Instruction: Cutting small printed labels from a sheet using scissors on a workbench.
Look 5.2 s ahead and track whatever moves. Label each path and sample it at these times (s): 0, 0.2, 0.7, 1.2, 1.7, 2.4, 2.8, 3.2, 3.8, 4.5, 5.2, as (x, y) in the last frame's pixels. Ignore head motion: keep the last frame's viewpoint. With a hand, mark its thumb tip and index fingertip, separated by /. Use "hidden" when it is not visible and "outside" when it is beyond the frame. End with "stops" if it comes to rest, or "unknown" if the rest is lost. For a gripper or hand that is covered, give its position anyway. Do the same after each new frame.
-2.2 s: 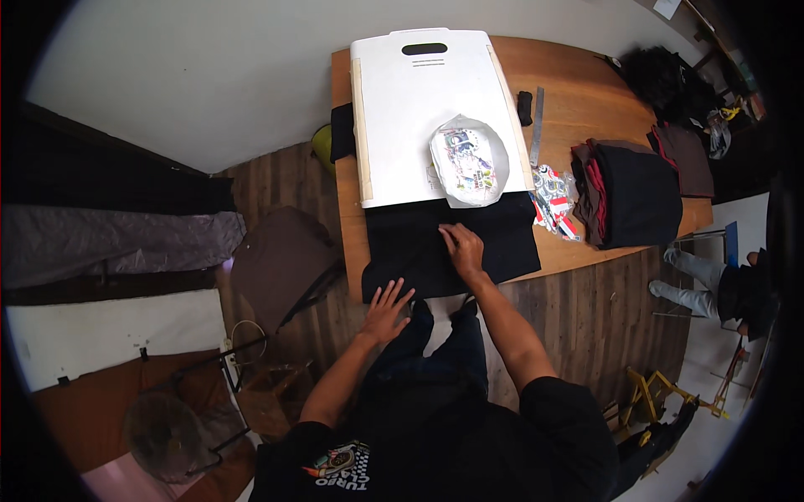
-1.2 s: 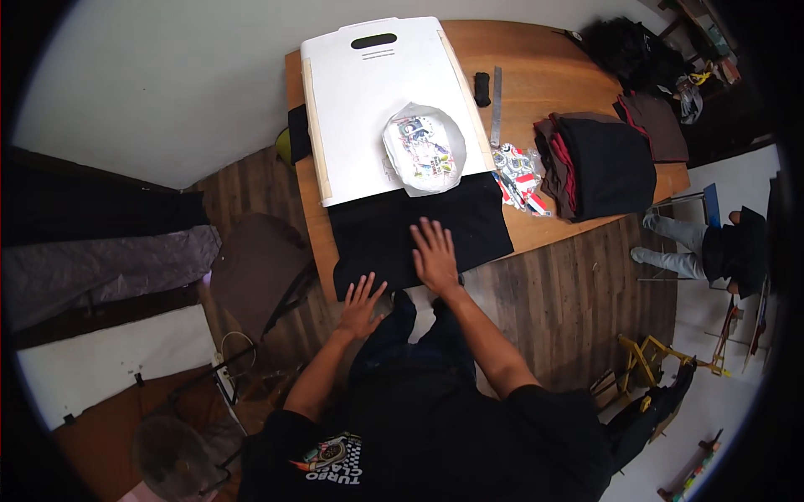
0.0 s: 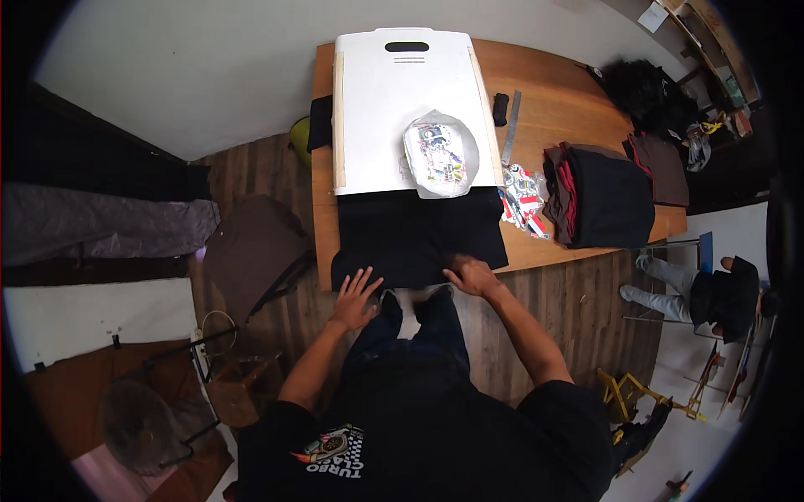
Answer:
left hand: (368, 305)/(375, 277) (381, 290)/(376, 269) (462, 271)/(465, 245) (484, 275)/(485, 255) (443, 277)/(439, 254) (433, 274)/(426, 253) (423, 318)/(418, 310) (397, 248)/(386, 229) (382, 317)/(368, 300) (356, 321)/(352, 301) (346, 319)/(348, 298)
right hand: (447, 265)/(448, 257) (464, 264)/(465, 251) (505, 336)/(502, 334) (513, 337)/(510, 335) (478, 269)/(473, 258) (457, 289)/(446, 272) (465, 271)/(458, 251) (468, 301)/(468, 286) (466, 298)/(461, 279) (479, 296)/(491, 282) (433, 197)/(447, 185)

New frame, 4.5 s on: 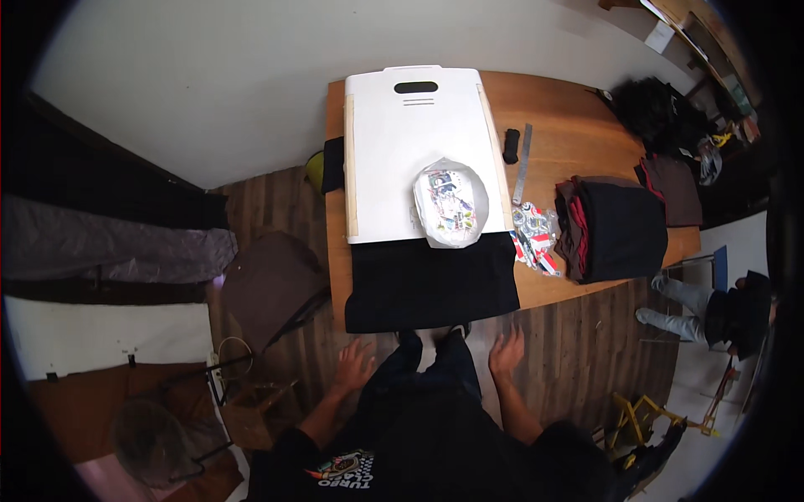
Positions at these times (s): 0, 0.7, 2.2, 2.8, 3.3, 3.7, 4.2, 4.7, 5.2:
small black thread-snip scissors: (528, 247) (528, 247) (540, 264) (547, 259) (553, 254) (498, 235) (489, 247) (482, 238) (470, 227)
red and white flag label: hidden hidden hidden (525, 270) (533, 250) (461, 213) (447, 216) (436, 214) (434, 212)
left hand: (371, 355)/(368, 336) (361, 353)/(363, 332) (401, 313)/(400, 312) (400, 310)/(401, 310) (429, 302)/(429, 300) (452, 226)/(446, 211) (438, 229)/(432, 214) (430, 224)/(420, 204) (430, 224)/(416, 202)
right hand: (492, 331)/(505, 317) (447, 237)/(461, 224) (525, 260)/(528, 257) (503, 273)/(507, 265) (533, 247)/(533, 245) (466, 237)/(467, 222) (452, 247)/(455, 231) (470, 232)/(455, 234) (463, 238)/(447, 253)

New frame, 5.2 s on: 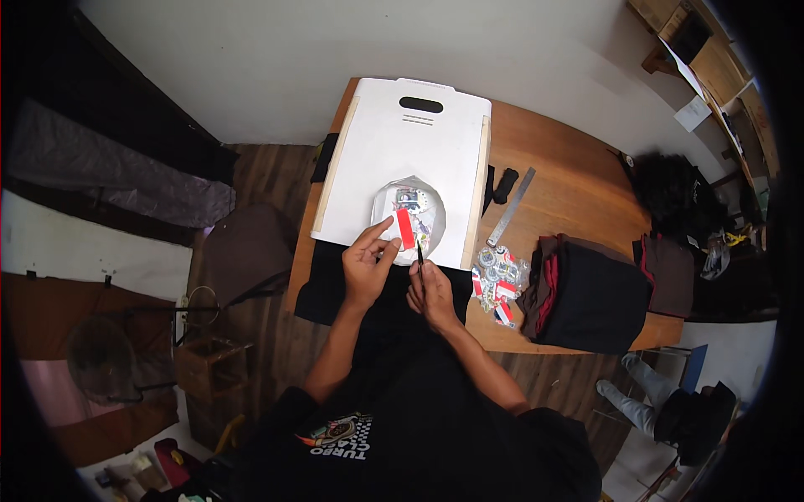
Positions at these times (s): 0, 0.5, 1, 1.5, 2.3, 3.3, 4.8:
right hand: (422, 262)/(404, 271) (422, 260)/(405, 271) (423, 258)/(405, 269) (424, 257)/(406, 269) (423, 242)/(405, 254) (419, 243)/(401, 255) unknown

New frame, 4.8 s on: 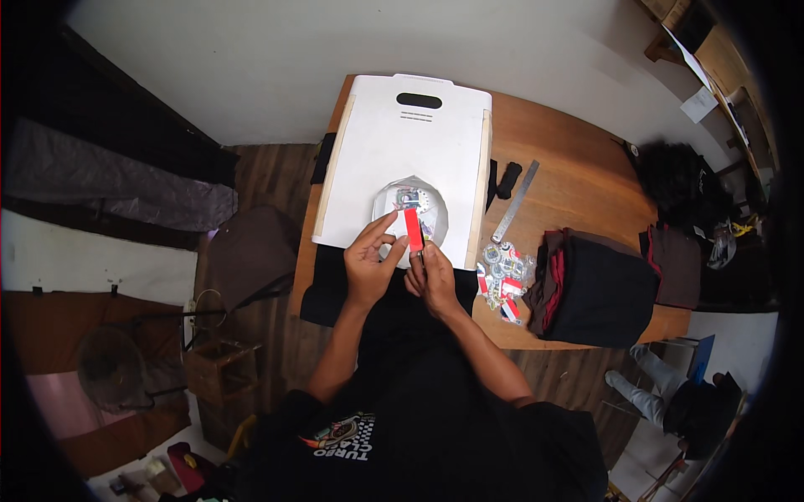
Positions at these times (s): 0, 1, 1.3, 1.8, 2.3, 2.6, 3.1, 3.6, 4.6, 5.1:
small black thread-snip scissors: hidden (424, 243) (425, 242) (427, 240) (433, 232) (446, 222) (442, 233) (428, 248) stops
left hand: (400, 237)/(391, 208) (402, 241)/(392, 211) (403, 242)/(394, 211) (404, 244)/(395, 213) (401, 244)/(393, 217) (399, 246)/(397, 229) (400, 245)/(402, 232) (394, 236)/(391, 214) stops

